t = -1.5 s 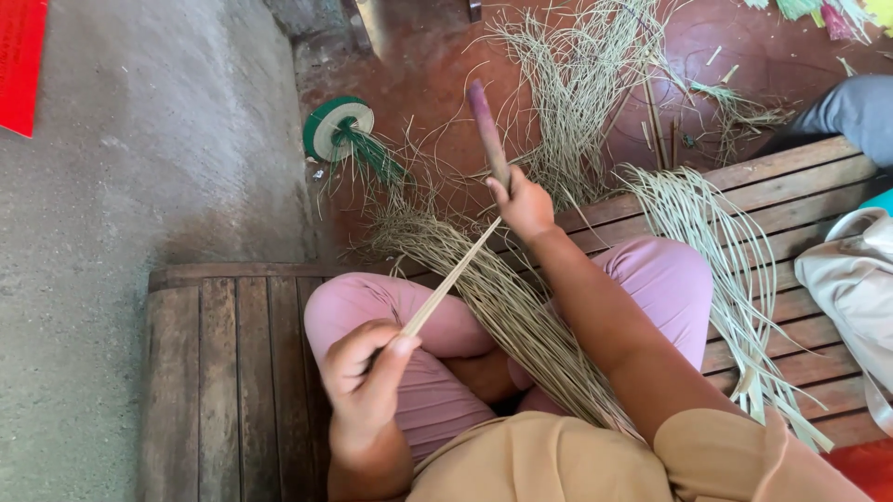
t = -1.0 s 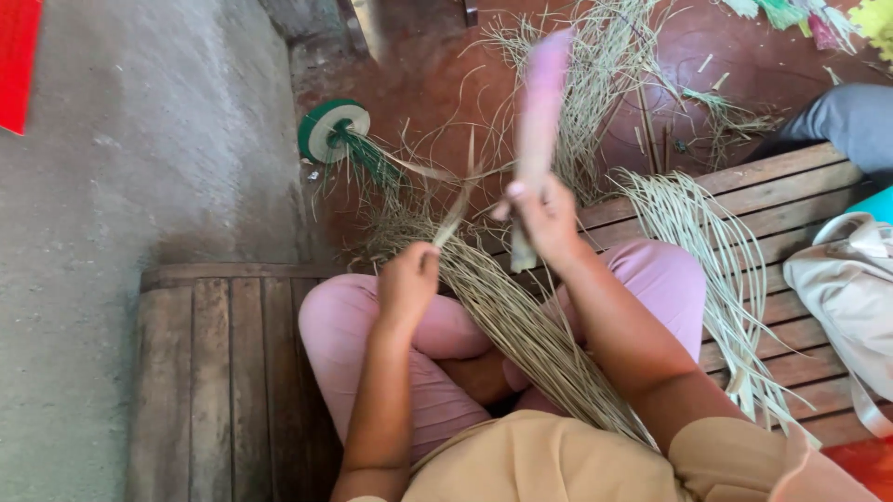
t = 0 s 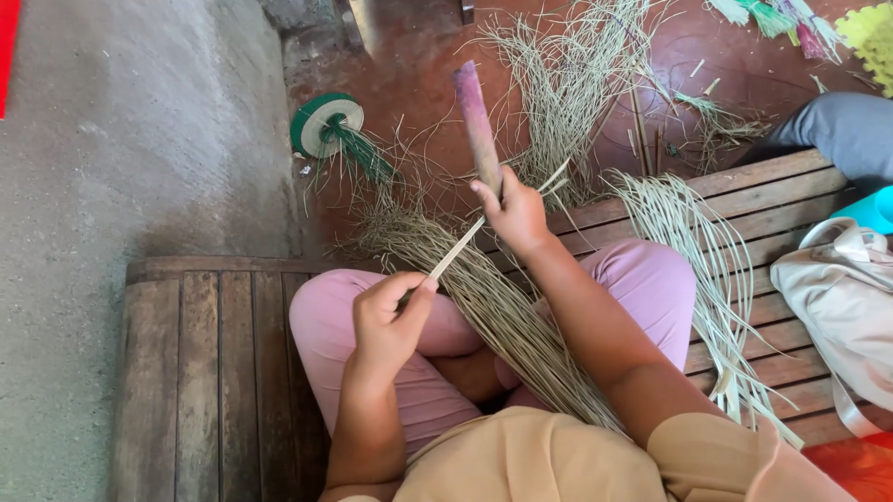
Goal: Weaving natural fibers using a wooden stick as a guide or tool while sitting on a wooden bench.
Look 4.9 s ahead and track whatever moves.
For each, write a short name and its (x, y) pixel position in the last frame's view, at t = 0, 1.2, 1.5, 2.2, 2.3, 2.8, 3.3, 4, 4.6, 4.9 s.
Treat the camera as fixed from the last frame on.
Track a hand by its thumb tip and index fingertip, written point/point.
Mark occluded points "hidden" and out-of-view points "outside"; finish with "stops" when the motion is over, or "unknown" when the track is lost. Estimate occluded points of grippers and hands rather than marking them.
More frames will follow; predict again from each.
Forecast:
flat wooden stick with pink tip: (484, 151) (457, 175) (435, 202) (510, 144) (522, 135) (433, 211) (487, 151) (467, 200) (462, 173) (485, 161)
small bunch of pale fiber strips: (479, 224) (473, 235) (508, 206) (445, 193) (410, 173) (506, 219) (481, 232) (491, 191) (465, 242) (465, 234)
left hand: (432, 284)/(436, 290) (457, 276)/(431, 239) (465, 263)/(452, 261) (377, 300)/(386, 302) (367, 270)/(371, 275) (454, 268)/(453, 271) (460, 285)/(464, 290) (423, 271)/(426, 270) (455, 277)/(458, 276) (422, 286)/(428, 285)
right hand: (471, 187)/(494, 185) (458, 212)/(486, 206) (443, 234)/(463, 227) (490, 166)/(510, 171) (500, 154)/(506, 155) (439, 242)/(462, 237) (472, 186)/(491, 185) (440, 243)/(452, 242) (452, 208)/(476, 203) (474, 185)/(488, 183)

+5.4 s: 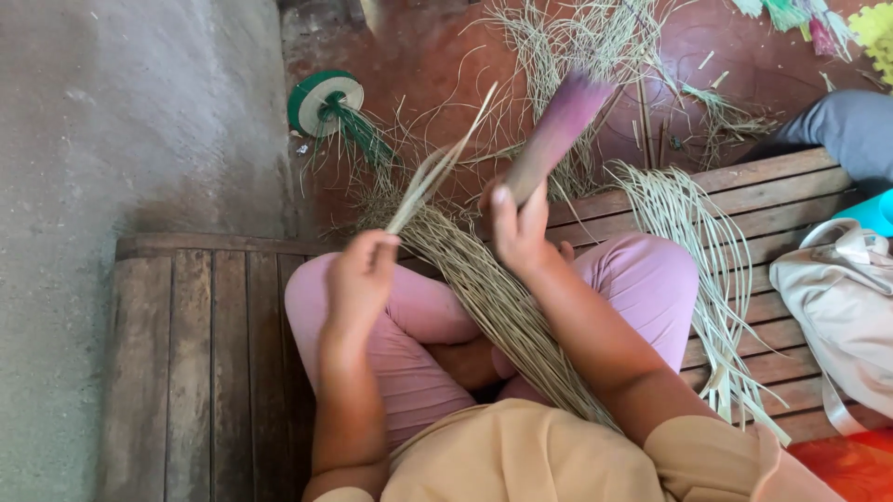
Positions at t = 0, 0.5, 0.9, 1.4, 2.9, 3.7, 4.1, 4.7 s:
flat wooden stick with pink tip: (533, 163) (435, 200) (476, 149) (532, 130) (513, 165) (436, 189) (464, 159) (556, 168)
small bunch of pale fiber strips: (428, 177) (504, 210) (475, 228) (406, 170) (469, 221) (517, 216) (467, 236) (419, 178)
left hand: (391, 245)/(395, 241) (454, 260)/(452, 259) (456, 268)/(458, 272) (347, 252)/(356, 247) (399, 274)/(404, 274) (453, 258)/(457, 255) (452, 267)/(457, 269) (398, 227)/(402, 226)
right hand: (500, 192)/(498, 180) (446, 233)/(453, 221) (471, 185)/(489, 184) (516, 159)/(521, 165) (502, 162)/(500, 173) (442, 230)/(461, 222) (459, 195)/(476, 192) (512, 213)/(495, 210)

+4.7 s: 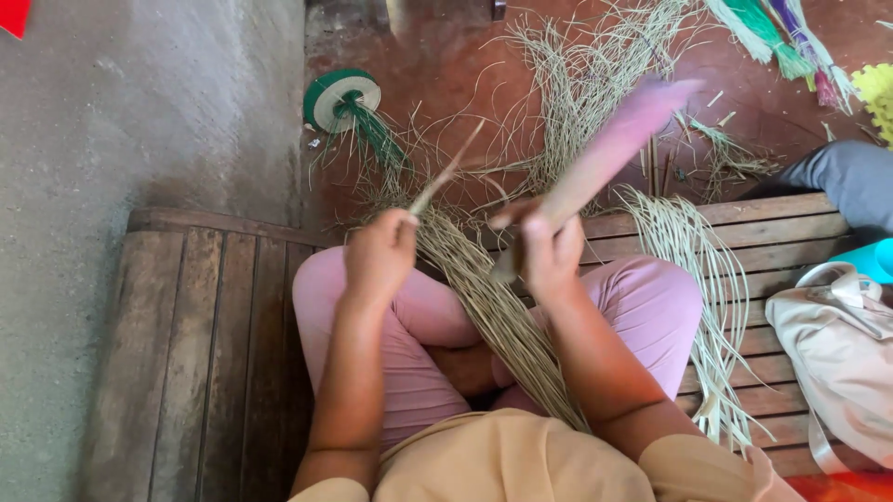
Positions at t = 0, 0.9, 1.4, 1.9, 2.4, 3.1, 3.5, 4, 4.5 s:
flat wooden stick with pink tip: (580, 181) (482, 169) (472, 189) (481, 168) (534, 153) (446, 186) (519, 151) (472, 176) (521, 148)
small bunch of pale fiber strips: (441, 179) (467, 228) (503, 174) (475, 240) (438, 197) (509, 210) (493, 218) (468, 223) (490, 206)
left hand: (415, 225)/(418, 224) (444, 251)/(442, 251) (452, 244)/(454, 241) (465, 266)/(461, 270) (368, 250)/(369, 249) (459, 251)/(457, 257) (451, 255)/(454, 259) (460, 235)/(459, 233) (448, 241)/(444, 239)
right hand: (534, 220)/(516, 216) (471, 209)/(484, 201) (465, 232)/(472, 231) (472, 206)/(488, 201) (517, 174)/(526, 184) (451, 228)/(470, 224) (500, 177)/(519, 181) (469, 211)/(473, 201) (500, 183)/(514, 179)

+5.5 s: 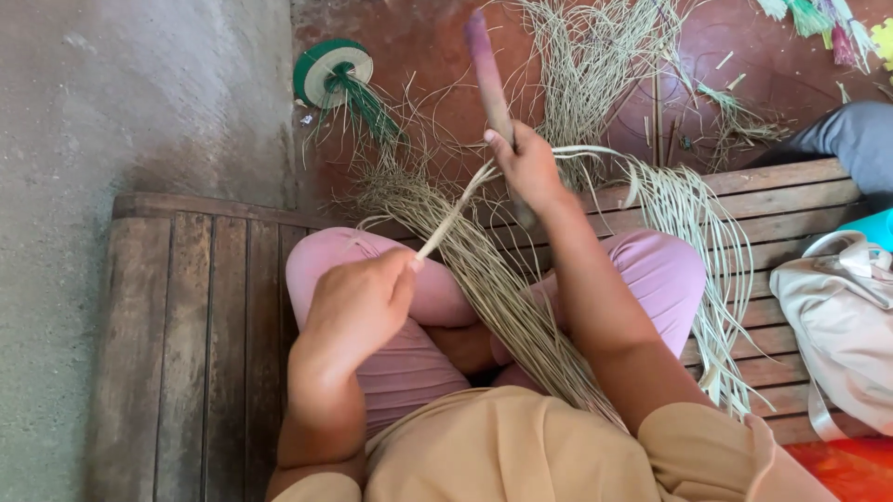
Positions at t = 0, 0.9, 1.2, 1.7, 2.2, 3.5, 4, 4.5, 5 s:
flat wooden stick with pink tip: (498, 117) (581, 84) (465, 167) (557, 83) (474, 159) (541, 103) (450, 153) (595, 76) (486, 155)
small bunch of pale fiber strips: (481, 176) (528, 166) (523, 152) (530, 179) (553, 178) (521, 175) (521, 147) (509, 177) (477, 214)
left hand: (411, 272)/(416, 262) (438, 240)/(437, 234) (480, 229)/(473, 233) (471, 258)/(474, 256) (479, 230)/(477, 225) (431, 239)/(432, 238) (407, 229)/(413, 223) (404, 223)/(405, 220) (487, 221)/(478, 221)
right hand: (483, 136)/(493, 140) (559, 119)/(576, 122) (468, 205)/(492, 204) (538, 121)/(563, 128) (477, 197)/(487, 194) (527, 129)/(550, 132) (455, 193)/(474, 191) (576, 108)/(582, 116) (486, 188)/(483, 184)

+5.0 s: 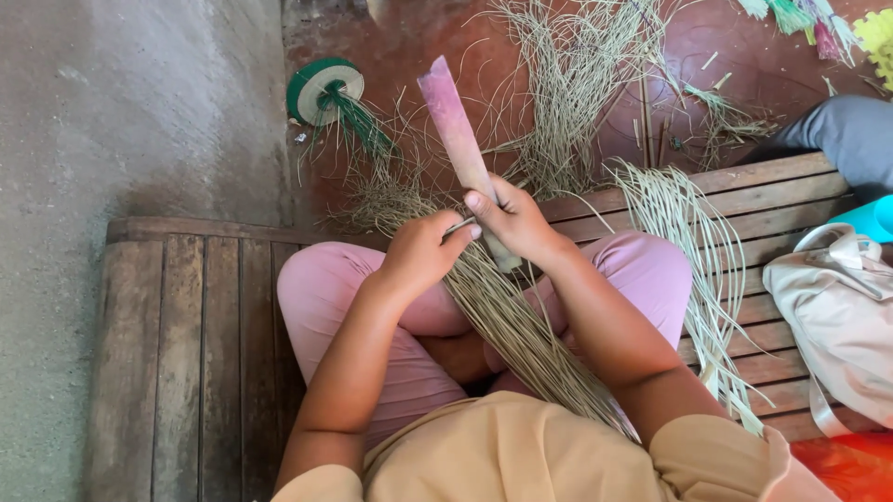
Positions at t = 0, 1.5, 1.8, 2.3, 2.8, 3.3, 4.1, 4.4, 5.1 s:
flat wooden stick with pink tip: (470, 166) (472, 146) (539, 97) (428, 189) (431, 185) (507, 116) (451, 169) (426, 175) (442, 170)
small bunch of pale fiber strips: (463, 223) (481, 221) (511, 209) (478, 191) (502, 199) (491, 206) (396, 161) (369, 165) (383, 196)
left hand: (473, 230)/(465, 231) (456, 287)/(443, 312) (438, 293)/(434, 305) (464, 250)/(460, 256) (463, 250)/(451, 264) (437, 298)/(430, 316) (395, 207)/(395, 206) (420, 199)/(411, 196) (394, 193)/(401, 192)
right hand: (471, 197)/(469, 194) (467, 181)/(492, 184) (520, 127)/(537, 144) (446, 221)/(457, 213) (442, 217)/(456, 209) (493, 145)/(515, 153) (454, 202)/(458, 202) (424, 235)/(436, 208) (452, 203)/(443, 208)

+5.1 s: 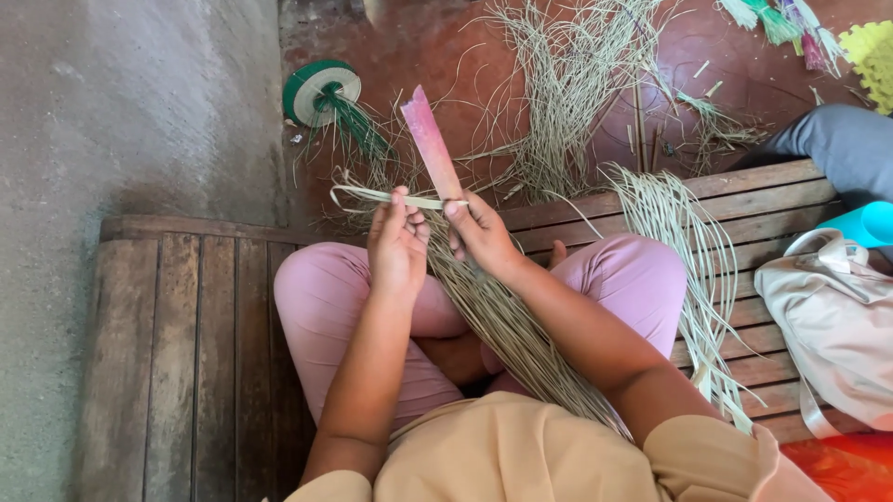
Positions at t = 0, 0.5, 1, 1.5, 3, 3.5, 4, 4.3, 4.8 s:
flat wooden stick with pink tip: (442, 172) (423, 188) (431, 176) (405, 189) (432, 179) (425, 212) (436, 170) stops
small bunch of pale fiber strips: (384, 197) (455, 216) (348, 164) (474, 169) (475, 219) (433, 237) (445, 202) (478, 205) (434, 203)
left hand: (395, 194)/(402, 193) (432, 197)/(429, 194) (358, 186)/(372, 185) (436, 216)/(440, 223) (426, 180)/(430, 151) (327, 177)/(325, 156) (414, 195)/(419, 169) (436, 189)/(436, 173) (386, 171)/(388, 143)
right hand: (452, 205)/(443, 210) (436, 218)/(438, 215) (449, 218)/(447, 206) (439, 214)/(434, 225) (451, 214)/(442, 224) (464, 246)/(449, 265) (440, 206)/(442, 206) (454, 200)/(447, 220) (456, 207)/(457, 233)

